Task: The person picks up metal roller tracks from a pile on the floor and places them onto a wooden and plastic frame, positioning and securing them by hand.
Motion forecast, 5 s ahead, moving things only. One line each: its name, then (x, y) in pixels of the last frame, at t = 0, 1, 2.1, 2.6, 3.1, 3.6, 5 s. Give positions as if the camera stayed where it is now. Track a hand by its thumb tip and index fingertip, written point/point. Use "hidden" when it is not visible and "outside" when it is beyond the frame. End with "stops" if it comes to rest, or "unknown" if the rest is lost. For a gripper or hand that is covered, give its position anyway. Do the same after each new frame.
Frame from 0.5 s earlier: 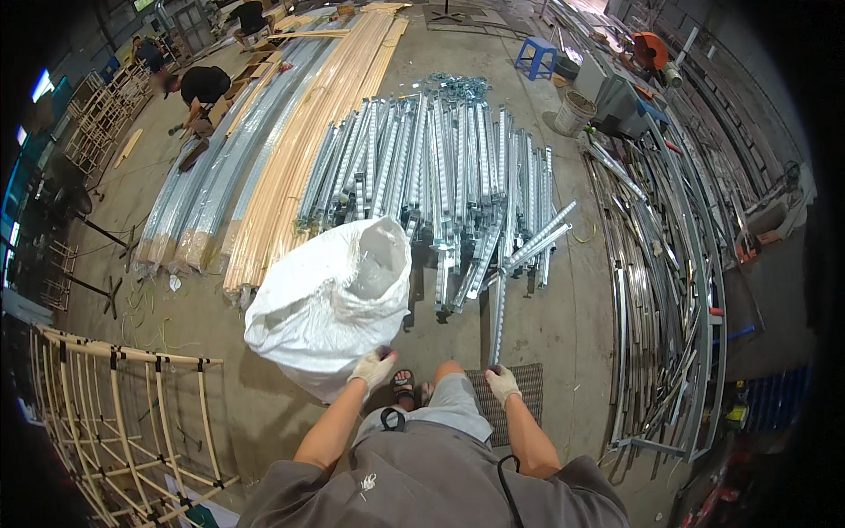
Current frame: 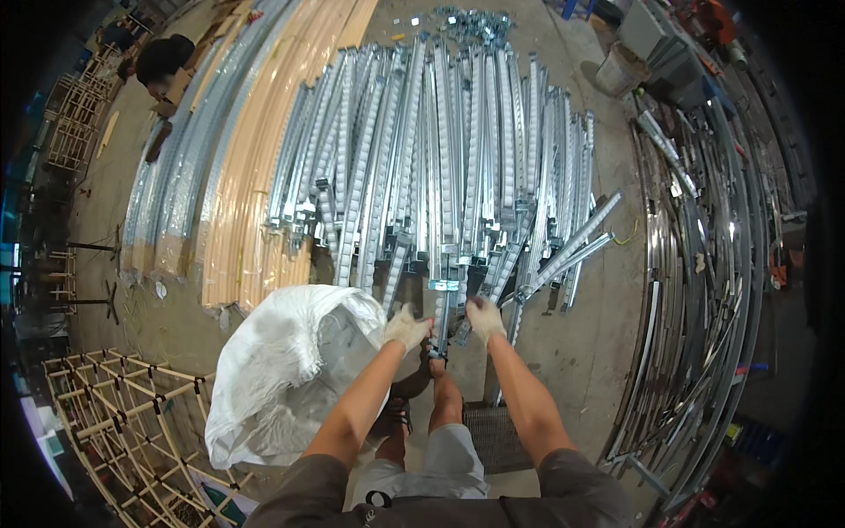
bunch of metal roller tracks: (452, 165) (445, 154) (451, 184) (453, 191) (451, 192) (458, 194) (440, 171)
left hand: (433, 319)/(409, 305) (445, 245)/(446, 252) (438, 267)/(437, 276) (456, 262)/(447, 262) (439, 258)/(448, 261) (445, 276)/(454, 278) (464, 303)/(413, 277)
right hand: (471, 302)/(470, 301) (460, 211)/(468, 211) (471, 249)/(485, 249) (479, 239)/(473, 247) (470, 245)/(483, 252) (467, 276)/(486, 257) (462, 260)/(451, 254)

